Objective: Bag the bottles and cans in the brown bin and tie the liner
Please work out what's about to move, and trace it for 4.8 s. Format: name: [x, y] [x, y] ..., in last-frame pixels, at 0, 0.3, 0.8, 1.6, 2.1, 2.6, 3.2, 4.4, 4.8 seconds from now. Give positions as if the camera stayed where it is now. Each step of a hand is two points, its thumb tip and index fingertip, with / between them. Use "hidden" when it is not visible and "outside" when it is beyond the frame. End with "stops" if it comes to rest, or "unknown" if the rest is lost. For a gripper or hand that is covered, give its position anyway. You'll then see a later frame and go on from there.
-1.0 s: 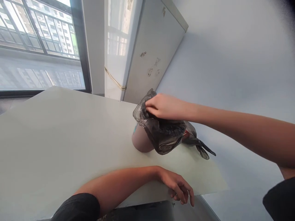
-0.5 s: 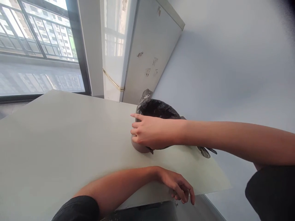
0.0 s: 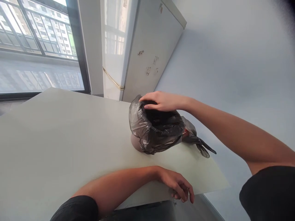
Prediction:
brown bin with black liner: [154, 128] [151, 129] [154, 133] [239, 145] [228, 159] [188, 131] [174, 114] stops
black plastic bag with handles: [189, 133] [189, 133] [189, 133] [189, 133] [189, 133] [189, 133] [189, 133] [158, 158] [127, 148]
left hand: [188, 204]/[191, 203] [187, 202]/[190, 202] [186, 201]/[189, 199] [191, 200]/[192, 199] [191, 200]/[192, 199] [190, 200]/[191, 199] [190, 200]/[191, 199] outside outside
right hand: [144, 106]/[141, 105] [129, 107]/[137, 109] [164, 110]/[160, 107] [267, 142]/[272, 141] [257, 160]/[256, 156] [209, 128]/[214, 129] [200, 110]/[199, 113] [174, 182]/[180, 181] [144, 166]/[144, 160]

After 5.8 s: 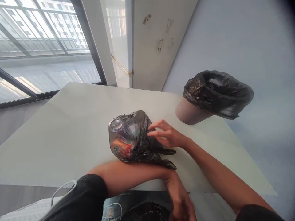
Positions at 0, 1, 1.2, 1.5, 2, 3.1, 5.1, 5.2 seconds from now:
black plastic bag with handles: [135, 138] [142, 124] [143, 126] [141, 125] [143, 128] [140, 131] [150, 129] [150, 129]
clear plastic bottle with teal cap: hidden hidden hidden hidden hidden hidden [215, 184] [221, 188]
left hand: outside [174, 218]/outside [176, 219]/outside [174, 218]/outside [178, 219]/outside [179, 218]/outside [179, 195]/[196, 205] [181, 197]/[198, 207]
right hand: [157, 137]/[150, 136] [170, 120]/[168, 115] [166, 135]/[164, 134] [156, 138]/[149, 137] [163, 145]/[153, 138] [149, 143]/[147, 135] [223, 115]/[191, 125] [202, 113]/[184, 124]

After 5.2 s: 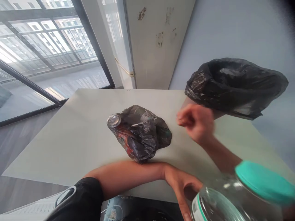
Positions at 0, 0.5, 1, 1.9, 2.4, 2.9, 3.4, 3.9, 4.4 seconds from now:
black plastic bag with handles: [141, 133] [141, 133] [147, 138] [142, 133] stops
clear plastic bottle with teal cap: [233, 206] [232, 198] [110, 95] [86, 104] [87, 103] [85, 102] stops
left hand: [181, 209]/outside outside [128, 130]/[125, 106] [99, 113]/[85, 108] [100, 114]/[90, 110] [110, 118]/[114, 114] [113, 115]/[123, 111] [117, 113]/[125, 111] [123, 115]/[124, 112]
right hand: [200, 114]/[182, 126] [160, 118]/[165, 125] [161, 118]/[165, 125] [160, 118]/[166, 123] [160, 118]/[166, 123] [161, 117]/[167, 124] [153, 136]/[150, 141] [158, 130]/[160, 126] [165, 135]/[158, 121]

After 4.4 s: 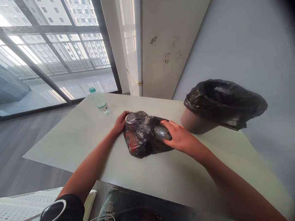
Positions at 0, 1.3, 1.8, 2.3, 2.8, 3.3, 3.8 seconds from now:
black plastic bag with handles: [144, 134] [143, 130] [150, 136] [148, 136] [147, 135] [145, 135] [144, 134]
clear plastic bottle with teal cap: [161, 133] [153, 135] [139, 131] [103, 122] [82, 117] [85, 115] [87, 115]
left hand: [130, 117]/[131, 115] [159, 148]/[158, 127] [143, 145]/[145, 122] unknown
right hand: [165, 138]/[160, 124] [174, 139]/[171, 135] [169, 124]/[168, 124] [163, 127]/[161, 128] stops

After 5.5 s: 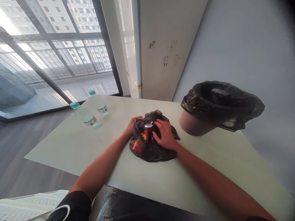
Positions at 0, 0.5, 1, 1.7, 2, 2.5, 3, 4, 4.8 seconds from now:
black plastic bag with handles: [153, 138] [151, 141] [151, 142] [152, 143] [151, 142] [151, 141] [151, 141] [155, 141] [157, 144]
orange soda can: [148, 129] [159, 123] [159, 120] [140, 114] [116, 109] [115, 111] [118, 111] stops
orange soda can: [140, 142] [140, 142] [140, 142] [140, 142] [140, 142] [140, 142] [140, 142] [157, 129] [154, 125]
right hand: [153, 133]/[152, 122] [162, 125]/[166, 119] [164, 127]/[161, 118] [153, 134]/[154, 123] [152, 133]/[152, 130] [153, 132]/[153, 130] [155, 132]/[156, 128] [160, 131]/[156, 121] [159, 131]/[158, 116]

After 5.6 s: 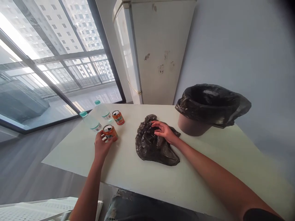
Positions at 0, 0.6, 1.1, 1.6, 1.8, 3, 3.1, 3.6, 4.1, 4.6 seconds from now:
black plastic bag with handles: [154, 143] [155, 143] [155, 139] [156, 133] [158, 139] [152, 132] [152, 133] [154, 132] [163, 136] [164, 136]
left hand: [116, 136]/[107, 130] [124, 132]/[123, 129] [139, 117]/[142, 118] [148, 125]/[144, 113] [155, 132]/[154, 120] [135, 119]/[133, 116] [134, 119]/[133, 114] [137, 118]/[134, 112] [157, 134]/[155, 128] [156, 132]/[157, 127]
right hand: [155, 134]/[154, 126] [153, 136]/[152, 139] [156, 127]/[158, 132] [160, 126]/[161, 130] [160, 125]/[163, 130] [162, 130]/[165, 131] [161, 132]/[160, 130] [165, 130]/[161, 125] [155, 134]/[155, 127] [160, 128]/[156, 129]

